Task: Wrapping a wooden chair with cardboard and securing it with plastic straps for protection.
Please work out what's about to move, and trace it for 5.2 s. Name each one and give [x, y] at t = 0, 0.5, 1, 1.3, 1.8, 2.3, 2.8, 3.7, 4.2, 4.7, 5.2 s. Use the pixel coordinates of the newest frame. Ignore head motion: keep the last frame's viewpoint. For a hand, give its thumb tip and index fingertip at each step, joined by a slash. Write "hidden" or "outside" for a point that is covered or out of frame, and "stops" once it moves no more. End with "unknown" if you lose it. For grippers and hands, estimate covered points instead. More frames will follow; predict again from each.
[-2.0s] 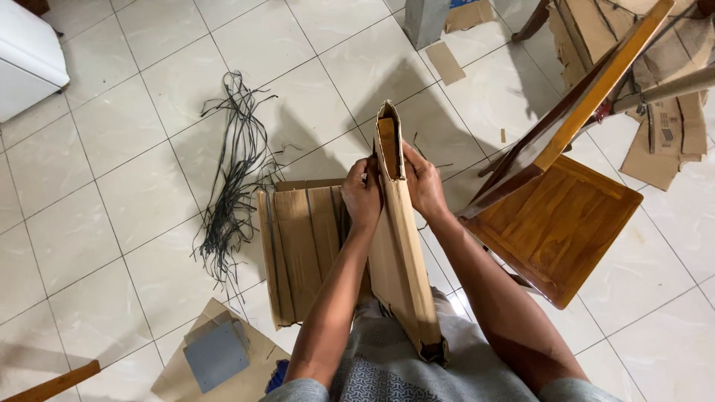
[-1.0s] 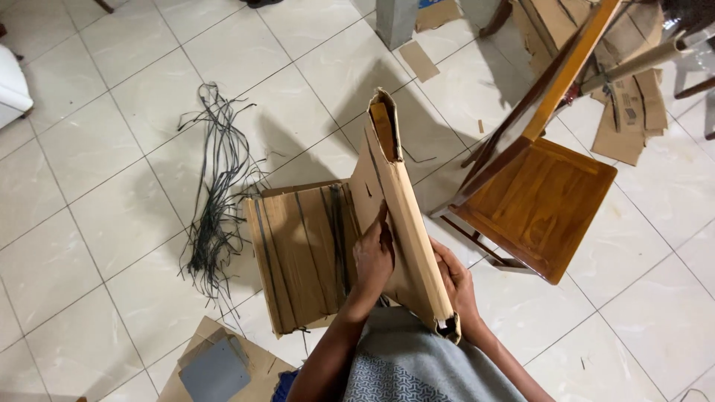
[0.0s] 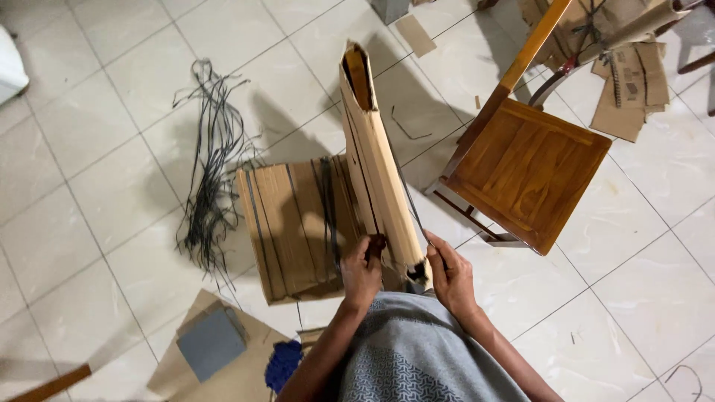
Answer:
black plastic strap: [370, 201] [384, 206] [394, 225] [389, 222] [387, 224] [394, 221] [397, 212] [392, 217] stops
left hand: [376, 252]/[376, 234] [401, 267]/[407, 268] [414, 288]/[424, 285] [420, 289]/[425, 287] [426, 292]/[431, 288] [426, 299]/[430, 291] [422, 295]/[428, 282] [418, 288]/[423, 282] [423, 276]/[425, 275] [405, 266]/[413, 269] [419, 282]/[426, 277]
right hand: [429, 250]/[422, 232] [446, 261]/[434, 248] [432, 278]/[426, 269] [435, 295]/[425, 284] [441, 319]/[432, 313] [428, 285]/[425, 278] [433, 280]/[433, 281] [447, 294]/[431, 282] [446, 297]/[435, 291] [457, 287]/[447, 284] [457, 296]/[446, 298]

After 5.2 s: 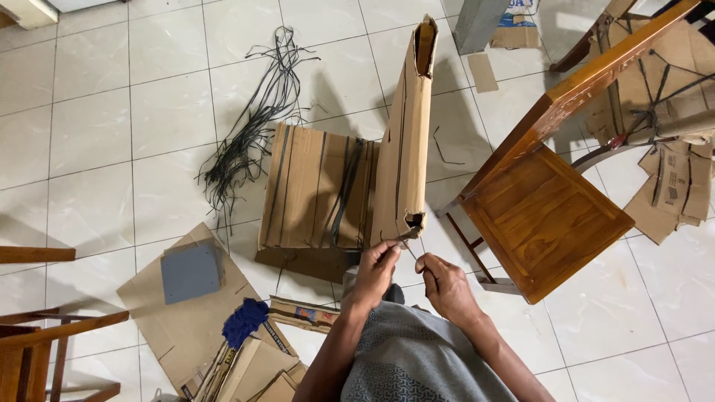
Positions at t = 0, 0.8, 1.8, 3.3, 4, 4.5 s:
left hand: [399, 249]/[407, 248] [402, 251]/[405, 252] [403, 251]/[404, 253] [396, 244]/[400, 245] [390, 247]/[399, 239] [390, 245]/[384, 259]
right hand: [428, 274]/[417, 271] [426, 280]/[416, 278] [412, 252]/[410, 256] [398, 260]/[399, 255] [396, 250]/[401, 251] [399, 251]/[398, 251]

